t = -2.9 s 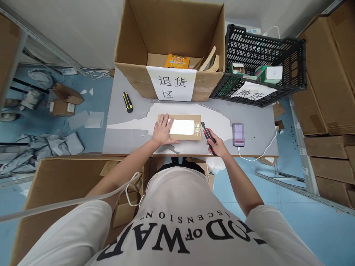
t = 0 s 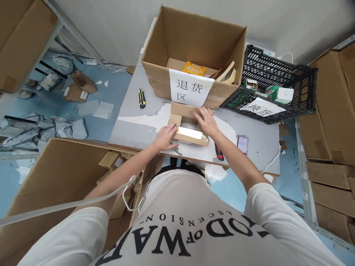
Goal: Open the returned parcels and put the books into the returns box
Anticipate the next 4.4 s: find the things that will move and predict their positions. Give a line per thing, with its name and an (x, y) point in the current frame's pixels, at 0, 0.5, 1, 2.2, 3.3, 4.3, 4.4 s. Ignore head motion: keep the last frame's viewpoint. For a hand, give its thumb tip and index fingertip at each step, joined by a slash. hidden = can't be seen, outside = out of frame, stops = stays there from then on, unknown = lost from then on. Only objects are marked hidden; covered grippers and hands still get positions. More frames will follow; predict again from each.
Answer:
small cardboard parcel with white label: (189, 128) (189, 129) (188, 131) (192, 132) (189, 136) stops
white translucent wrapping sheet: (189, 126) (189, 126) (189, 126) (189, 126) (189, 126) (180, 125) (179, 127)
left hand: (178, 145)/(178, 127) (170, 140)/(175, 123) (173, 132)/(179, 130) (184, 139)/(181, 131) (181, 149)/(176, 132) (179, 151)/(177, 135) (179, 151)/(177, 136)
right hand: (199, 121)/(194, 115) (197, 141)/(193, 140) (197, 138)/(191, 136) (209, 135)/(209, 133) (191, 143)/(191, 135) (192, 144)/(187, 136) (193, 144)/(187, 135)

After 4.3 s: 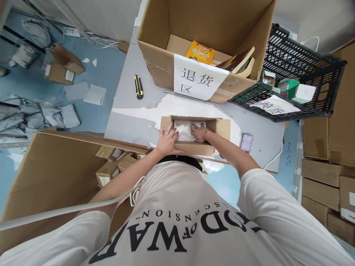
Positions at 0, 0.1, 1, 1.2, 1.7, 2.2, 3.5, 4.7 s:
small cardboard parcel with white label: (194, 136) (194, 137) (194, 138) (194, 137) (194, 136) (194, 135) (208, 173) (208, 173)
white translucent wrapping sheet: (187, 131) (187, 132) (188, 133) (186, 132) (187, 132) hidden (210, 113) (269, 130)
blue, white and yellow book: hidden hidden hidden hidden hidden hidden (198, 137) (184, 109)
left hand: (182, 152)/(180, 134) (182, 151)/(180, 134) (184, 150)/(177, 141) (185, 150)/(177, 140) (185, 150)/(178, 140) (186, 150)/(178, 140) (193, 141)/(192, 127) (179, 140)/(171, 122)
right hand: (195, 142)/(189, 133) (196, 142)/(189, 132) (190, 138)/(201, 128) (189, 136)/(197, 123) (191, 132)/(204, 124) unknown

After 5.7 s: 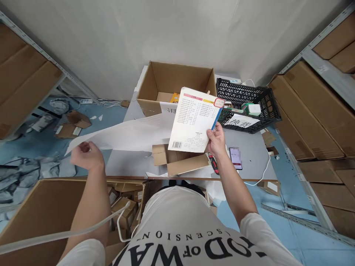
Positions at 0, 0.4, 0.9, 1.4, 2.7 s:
white translucent wrapping sheet: (130, 134) (140, 144) (145, 149) stops
blue, white and yellow book: (195, 121) (196, 132) (190, 132) (199, 134) (189, 137)
left hand: (96, 145)/(92, 142) (137, 164)/(138, 162) (176, 161)/(173, 156) (174, 157)/(170, 155) (174, 159)/(173, 159)
right hand: (208, 130)/(212, 123) (208, 138)/(211, 132) (203, 137)/(205, 132) (226, 126)/(217, 113) (197, 118)/(193, 113)

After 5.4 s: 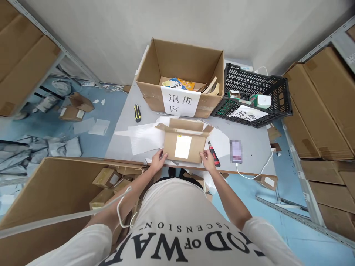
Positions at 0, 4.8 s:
small cardboard parcel with white label: (184, 143) (284, 205)
white translucent wrapping sheet: (144, 138) (230, 137)
left hand: (168, 155)/(167, 150) (219, 160)/(218, 151)

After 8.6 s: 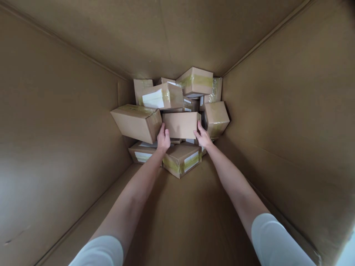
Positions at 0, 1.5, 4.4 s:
small cardboard parcel with yellow tape: (181, 125) (188, 124) outside
right hand: (193, 132)/(196, 121) (230, 126)/(215, 118) outside

